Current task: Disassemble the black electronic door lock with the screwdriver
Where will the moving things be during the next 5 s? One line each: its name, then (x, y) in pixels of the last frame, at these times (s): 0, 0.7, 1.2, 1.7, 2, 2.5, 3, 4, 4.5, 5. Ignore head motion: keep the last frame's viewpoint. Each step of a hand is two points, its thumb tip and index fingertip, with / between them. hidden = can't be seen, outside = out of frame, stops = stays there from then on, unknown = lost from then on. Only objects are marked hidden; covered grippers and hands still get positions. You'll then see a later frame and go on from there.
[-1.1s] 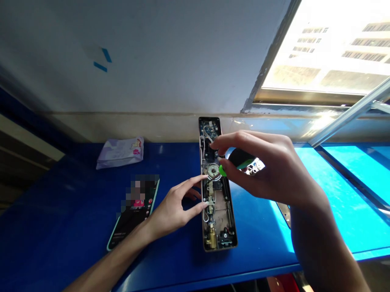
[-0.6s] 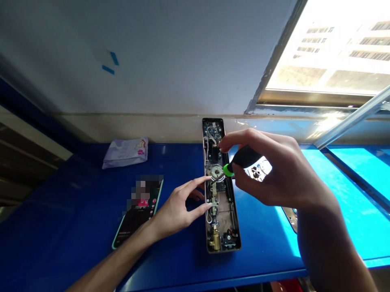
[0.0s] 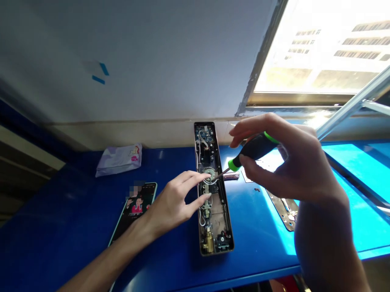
green and black screwdriver: (244, 157) (308, 170) (310, 169) (273, 167) (236, 174) (213, 180) (212, 178) (212, 181) (217, 181) (215, 180)
left hand: (207, 194)/(211, 179) (246, 188)/(246, 194) (247, 188)/(249, 193) (212, 170)/(215, 161) (197, 197)/(199, 180) (202, 201)/(204, 184) (200, 200)/(206, 185) (204, 198)/(204, 191) stops
right hand: (243, 159)/(230, 142) (299, 166)/(283, 154) (302, 166)/(289, 152) (270, 169)/(258, 160) (230, 177)/(220, 164) (210, 183)/(200, 172) (210, 179)/(201, 169) (197, 189)/(191, 177) (200, 182)/(191, 176) (205, 183)/(185, 168)

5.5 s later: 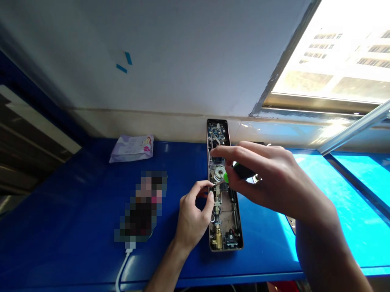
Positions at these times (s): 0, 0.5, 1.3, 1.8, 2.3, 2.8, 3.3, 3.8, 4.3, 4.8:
green and black screwdriver: (235, 173) (234, 181) (232, 173) (234, 172) (233, 173) (232, 173) (236, 172) (235, 170) (266, 168) (306, 164)
left hand: (212, 192)/(215, 186) (212, 194)/(215, 186) (212, 194)/(215, 186) (212, 193)/(215, 187) (212, 193)/(215, 187) (212, 193)/(214, 188) (213, 193)/(215, 187) (214, 193)/(215, 187) (213, 192)/(213, 184) (244, 184)/(247, 182)
right hand: (226, 171)/(209, 159) (222, 179)/(205, 171) (221, 179)/(206, 160) (222, 175)/(217, 169) (225, 177)/(216, 166) (225, 177)/(221, 169) (227, 174)/(221, 167) (234, 171)/(220, 159) (264, 165)/(253, 157) (307, 159)/(303, 152)

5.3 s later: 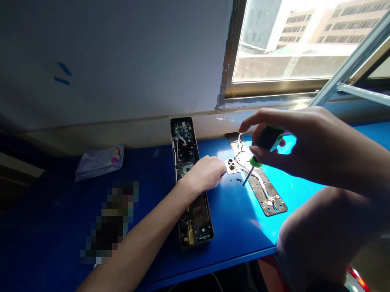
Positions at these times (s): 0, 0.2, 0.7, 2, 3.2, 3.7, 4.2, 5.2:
green and black screwdriver: (258, 152) (263, 153) (265, 153) (170, 181) (166, 173) (170, 167) (189, 157) (222, 154)
left hand: (219, 175)/(219, 180) (221, 175)/(221, 180) (222, 176)/(224, 182) (179, 192)/(182, 188) (178, 192)/(182, 186) (179, 192)/(181, 185) (183, 190)/(184, 182) (201, 180)/(203, 180)
right hand: (252, 148)/(239, 137) (257, 150)/(242, 138) (256, 152)/(243, 138) (174, 189)/(147, 181) (159, 183)/(159, 168) (156, 180)/(165, 161) (172, 161)/(185, 149) (208, 155)/(220, 145)

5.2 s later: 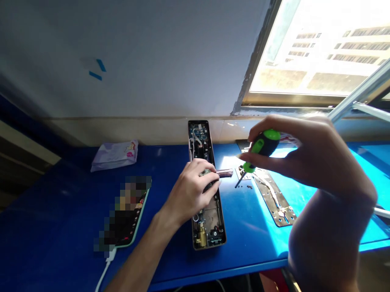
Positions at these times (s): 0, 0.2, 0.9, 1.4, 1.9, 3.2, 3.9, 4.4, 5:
green and black screwdriver: (254, 158) (266, 165) (252, 159) (225, 154) (228, 153) (225, 158) (244, 153) (283, 160) (267, 156)
left hand: (218, 181)/(220, 182) (231, 182)/(229, 187) (191, 184)/(194, 184) (195, 190)/(198, 189) (197, 192)/(198, 190) (194, 190)/(192, 195) (211, 183)/(213, 184) (236, 181)/(238, 189) (219, 171)/(224, 168)
right hand: (240, 157)/(252, 150) (251, 164)/(259, 156) (240, 166)/(248, 155) (219, 151)/(231, 139) (218, 149)/(234, 138) (217, 161)/(226, 148) (234, 154)/(245, 147) (270, 158)/(279, 149) (255, 160)/(264, 150)

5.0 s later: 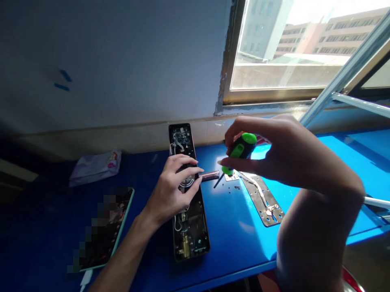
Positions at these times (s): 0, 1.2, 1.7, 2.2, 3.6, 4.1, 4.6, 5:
green and black screwdriver: (233, 161) (195, 174) (192, 176) (197, 177) (194, 173) (196, 174) (193, 177) (194, 171)
left hand: (198, 177)/(204, 173) (177, 182)/(181, 168) (176, 182)/(181, 171) (176, 181)/(181, 171) (172, 180)/(180, 171) stops
right hand: (221, 165)/(229, 154) (183, 181)/(195, 177) (186, 183)/(190, 179) (189, 176)/(193, 180) (180, 172)/(181, 167) (184, 170)/(181, 166) (178, 175)/(186, 177) (179, 174)/(176, 162)

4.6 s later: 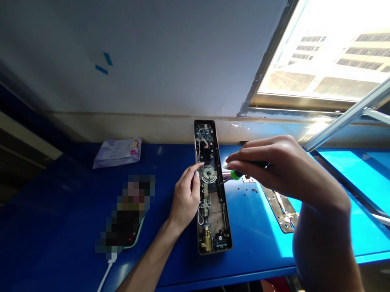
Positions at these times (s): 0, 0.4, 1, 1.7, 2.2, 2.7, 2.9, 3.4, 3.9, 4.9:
green and black screwdriver: (239, 172) (241, 166) (241, 169) (239, 166) (245, 161) (252, 161) (261, 160) (296, 157) (309, 157) (305, 159)
left hand: (198, 173)/(204, 164) (198, 173)/(204, 163) (198, 172)/(204, 164) (199, 172)/(204, 164) (201, 178)/(205, 167) (215, 184)/(217, 181) (215, 183)/(217, 184) (245, 179)/(246, 185) (236, 179)/(244, 186) (237, 184)/(241, 190)
right hand: (227, 167)/(227, 171) (227, 167)/(219, 155) (228, 165)/(221, 158) (230, 171)/(217, 154) (241, 161)/(228, 147) (255, 162)/(242, 154) (265, 159)/(251, 150) (291, 155)/(275, 140) (305, 156)/(289, 140) (303, 157)/(284, 142)

